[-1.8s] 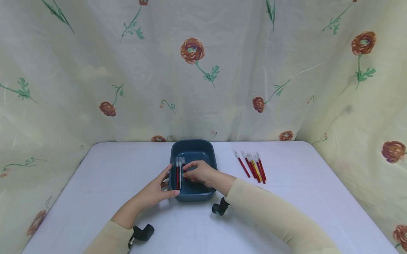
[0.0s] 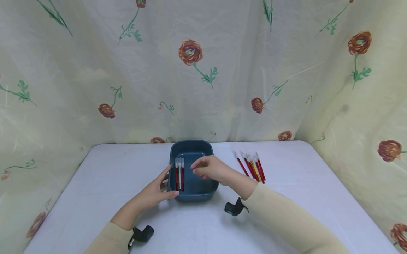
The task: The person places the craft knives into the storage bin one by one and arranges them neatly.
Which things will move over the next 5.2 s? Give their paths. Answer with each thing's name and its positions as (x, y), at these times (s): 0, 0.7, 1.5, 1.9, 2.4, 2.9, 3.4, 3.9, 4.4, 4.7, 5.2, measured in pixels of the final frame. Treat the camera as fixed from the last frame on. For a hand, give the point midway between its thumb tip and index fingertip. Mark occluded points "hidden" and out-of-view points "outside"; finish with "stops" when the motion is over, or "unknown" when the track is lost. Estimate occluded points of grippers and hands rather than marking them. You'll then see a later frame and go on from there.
red craft knife with clear cap: (261, 167) (261, 167) hidden hidden hidden (261, 167) (264, 168) (266, 167) (267, 166) (266, 163) (257, 159)
right hand: (198, 167) (215, 158) (244, 155) (252, 158) (258, 162) (261, 165) (263, 167) (265, 166) (265, 164) (263, 160) (254, 155)

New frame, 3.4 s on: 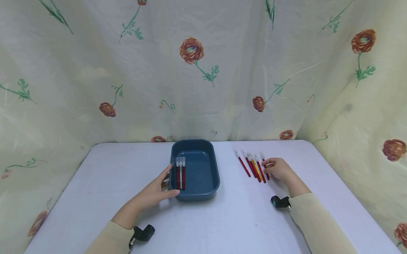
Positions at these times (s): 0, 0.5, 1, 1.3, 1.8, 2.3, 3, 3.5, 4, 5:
red craft knife with clear cap: (265, 167) (267, 166) (268, 165) (267, 162) (258, 158) (245, 155) (220, 159) (208, 162) (196, 164) (190, 170)
right hand: (264, 166) (266, 165) (266, 163) (264, 159) (256, 154) (245, 152) (222, 156) (209, 160) (199, 162) (193, 166)

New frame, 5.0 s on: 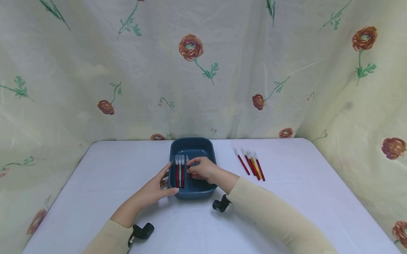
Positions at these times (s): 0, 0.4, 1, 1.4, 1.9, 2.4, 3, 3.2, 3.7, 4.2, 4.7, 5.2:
right hand: (193, 165) (191, 167) (190, 167) (191, 167) (193, 163) (199, 159) (220, 152) (227, 151) (245, 153) (254, 157) (258, 161) (259, 164)

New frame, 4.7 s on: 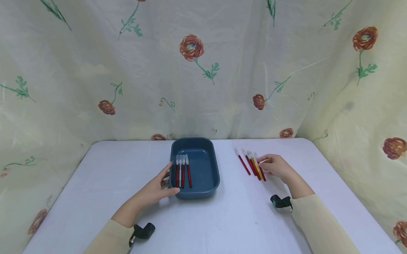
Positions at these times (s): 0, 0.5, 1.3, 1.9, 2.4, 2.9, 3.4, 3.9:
red craft knife with clear cap: (261, 169) (260, 167) (262, 167) (262, 166) (263, 166) (264, 164) (258, 161) (249, 159)
right hand: (259, 161) (260, 164) (261, 167) (261, 166) (262, 165) (262, 163) (257, 159) (248, 156)

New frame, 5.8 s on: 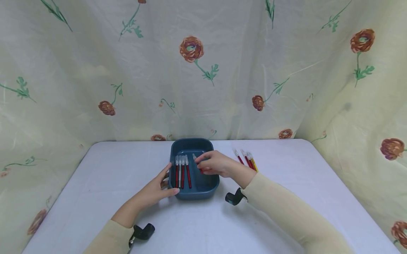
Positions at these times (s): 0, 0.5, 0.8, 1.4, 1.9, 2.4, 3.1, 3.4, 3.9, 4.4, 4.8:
red craft knife with clear cap: (198, 164) (193, 165) (193, 166) (191, 170) (193, 171) (199, 171) (208, 172) stops
right hand: (202, 161) (198, 161) (196, 162) (195, 166) (195, 167) (195, 164) (204, 157) (215, 153) (234, 150) (248, 152) (253, 155)

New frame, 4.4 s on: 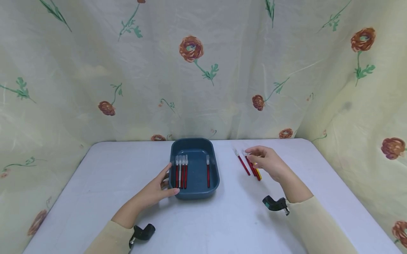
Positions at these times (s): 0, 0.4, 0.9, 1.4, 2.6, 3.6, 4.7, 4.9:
yellow craft knife with clear cap: (257, 170) (257, 170) (257, 170) (257, 170) (256, 166) (260, 166) (255, 157) (249, 156)
right hand: (248, 152) (254, 155) (256, 159) (257, 163) (256, 165) (260, 166) (254, 155) (249, 154)

